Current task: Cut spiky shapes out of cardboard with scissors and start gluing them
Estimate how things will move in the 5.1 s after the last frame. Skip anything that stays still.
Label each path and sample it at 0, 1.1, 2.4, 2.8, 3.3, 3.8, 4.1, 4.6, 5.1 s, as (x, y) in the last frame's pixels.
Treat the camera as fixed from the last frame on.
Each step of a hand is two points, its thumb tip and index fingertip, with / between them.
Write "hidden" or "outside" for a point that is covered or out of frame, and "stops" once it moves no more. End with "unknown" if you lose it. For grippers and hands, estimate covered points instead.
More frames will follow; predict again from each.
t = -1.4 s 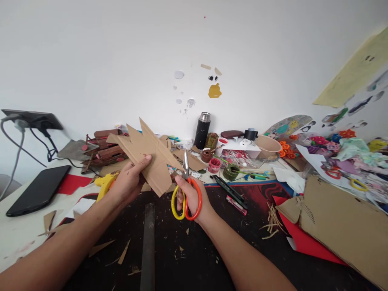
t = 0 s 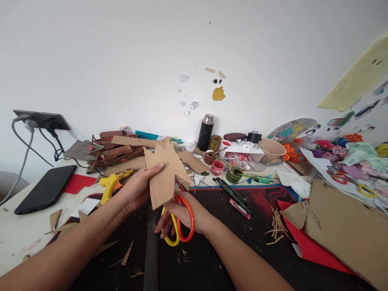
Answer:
spiky cardboard cutout: (165, 171) (164, 170) (169, 172) (168, 172) (172, 177) (173, 177) (174, 176) (170, 174) (164, 168)
scissors with orange and yellow handles: (178, 213) (185, 198) (195, 200) (195, 201) (192, 198) (192, 197) (192, 197) (190, 194) (195, 189)
left hand: (166, 165)/(169, 169) (167, 166)/(171, 166) (172, 172)/(174, 173) (173, 173)/(173, 171) (171, 175)/(179, 183) (172, 175)/(183, 181) (172, 174)/(181, 181) (166, 171)/(176, 174) (166, 166)/(170, 168)
right hand: (163, 199)/(156, 202) (177, 178)/(174, 188) (177, 182)/(185, 199) (178, 182)/(186, 198) (178, 183)/(185, 201) (180, 180)/(187, 202) (183, 181)/(185, 198) (180, 178)/(185, 198) (193, 167)/(189, 185)

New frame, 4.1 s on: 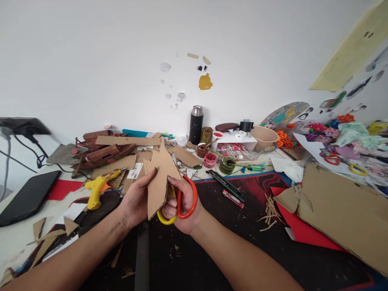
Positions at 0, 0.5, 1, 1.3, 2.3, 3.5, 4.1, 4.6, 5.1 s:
spiky cardboard cutout: (161, 173) (157, 171) (151, 165) (148, 165) (144, 153) (157, 160) (157, 157) (160, 157) (161, 157)
scissors with orange and yellow handles: (179, 192) (178, 189) (183, 184) (178, 188) (171, 187) (185, 179) (182, 182) stops
left hand: (160, 170)/(170, 177) (155, 168)/(165, 170) (153, 162)/(159, 165) (154, 160)/(153, 164) (158, 164)/(163, 165) (154, 161)/(156, 180) (155, 180)/(154, 171) (150, 173)/(149, 162) (157, 176)/(156, 173)
right hand: (167, 177)/(172, 194) (167, 174)/(173, 194) (179, 162)/(178, 180) (168, 170)/(172, 185) (155, 190)/(163, 180) (168, 170)/(174, 172) (166, 179)/(173, 176) stops

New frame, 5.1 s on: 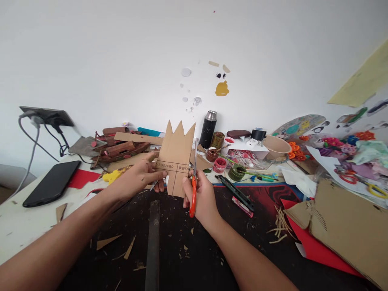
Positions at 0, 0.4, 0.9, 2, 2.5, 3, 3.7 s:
spiky cardboard cutout: (176, 158) (177, 157) (177, 158) (142, 143) (176, 171) (171, 168) (139, 137)
scissors with orange and yellow handles: (194, 184) (195, 182) (194, 184) (183, 197) (194, 206) (183, 207) (171, 207)
left hand: (172, 175)/(170, 172) (173, 175)/(167, 184) (169, 175)/(165, 182) (136, 140)/(137, 140) (170, 163)/(172, 170) (167, 163)/(167, 165) (132, 136)/(134, 133)
right hand: (179, 180)/(186, 178) (181, 177)/(188, 177) (180, 179)/(186, 178) (169, 188)/(162, 194) (173, 182)/(168, 194) (161, 196)/(162, 200) (168, 198)/(150, 204)

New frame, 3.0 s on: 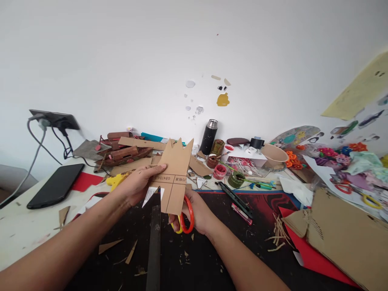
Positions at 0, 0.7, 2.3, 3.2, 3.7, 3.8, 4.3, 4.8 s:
spiky cardboard cutout: (173, 173) (145, 142) (165, 170) (181, 194) (162, 157) (154, 146) (145, 140) (159, 155)
scissors with orange and yellow handles: (185, 212) (173, 212) (192, 192) (209, 192) (194, 192) (189, 196) (176, 207) (177, 209)
left hand: (170, 168)/(170, 171) (138, 142)/(140, 139) (161, 162)/(166, 165) (181, 179)/(185, 185) (157, 154)/(158, 156) (148, 148)/(142, 153) (141, 145)/(132, 152) (152, 155)/(151, 153)
right hand: (165, 201)/(164, 205) (171, 203)/(152, 208) (199, 174)/(177, 185) (202, 167)/(180, 175) (198, 168)/(173, 183) (193, 172)/(166, 191) (164, 200)/(156, 206) (164, 201)/(157, 205)

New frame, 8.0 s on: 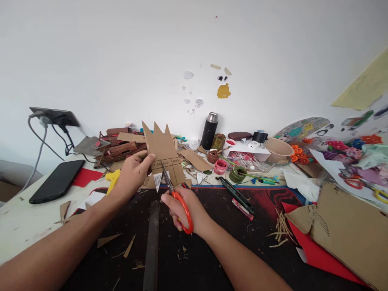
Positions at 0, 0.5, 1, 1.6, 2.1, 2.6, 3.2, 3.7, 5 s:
spiky cardboard cutout: (162, 155) (146, 141) (149, 143) (152, 145) (151, 144) (151, 145) (160, 151) (165, 156) hidden
left hand: (160, 157)/(155, 161) (139, 143)/(129, 154) (143, 146)/(134, 156) (145, 148)/(136, 157) (143, 148)/(137, 157) (144, 148)/(138, 157) (155, 154)/(152, 160) (159, 158)/(157, 168) unknown
right hand: (155, 196)/(166, 201) (152, 200)/(158, 206) (156, 198)/(156, 205) (154, 203)/(152, 202) (160, 196)/(155, 202) (159, 197)/(155, 206) (162, 192)/(157, 199) (166, 189)/(163, 200) (157, 196)/(160, 207)

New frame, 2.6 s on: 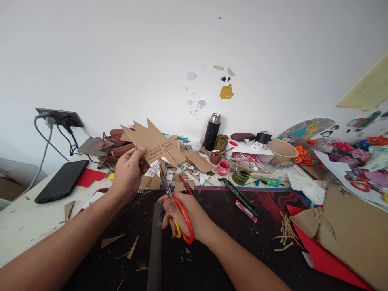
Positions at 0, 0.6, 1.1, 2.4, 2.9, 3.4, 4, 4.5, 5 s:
spiky cardboard cutout: (155, 145) (163, 152) (168, 157) hidden hidden (161, 154) (167, 159) (167, 160) (160, 152)
left hand: (147, 149)/(141, 158) (158, 155)/(155, 161) (162, 159)/(160, 169) unknown
right hand: (162, 198)/(158, 207) (166, 193)/(160, 200) (169, 190)/(166, 201) (161, 197)/(163, 208) (164, 205)/(156, 208) (164, 196)/(160, 209) (166, 192)/(160, 205) (167, 191)/(162, 207) (161, 194)/(166, 206)

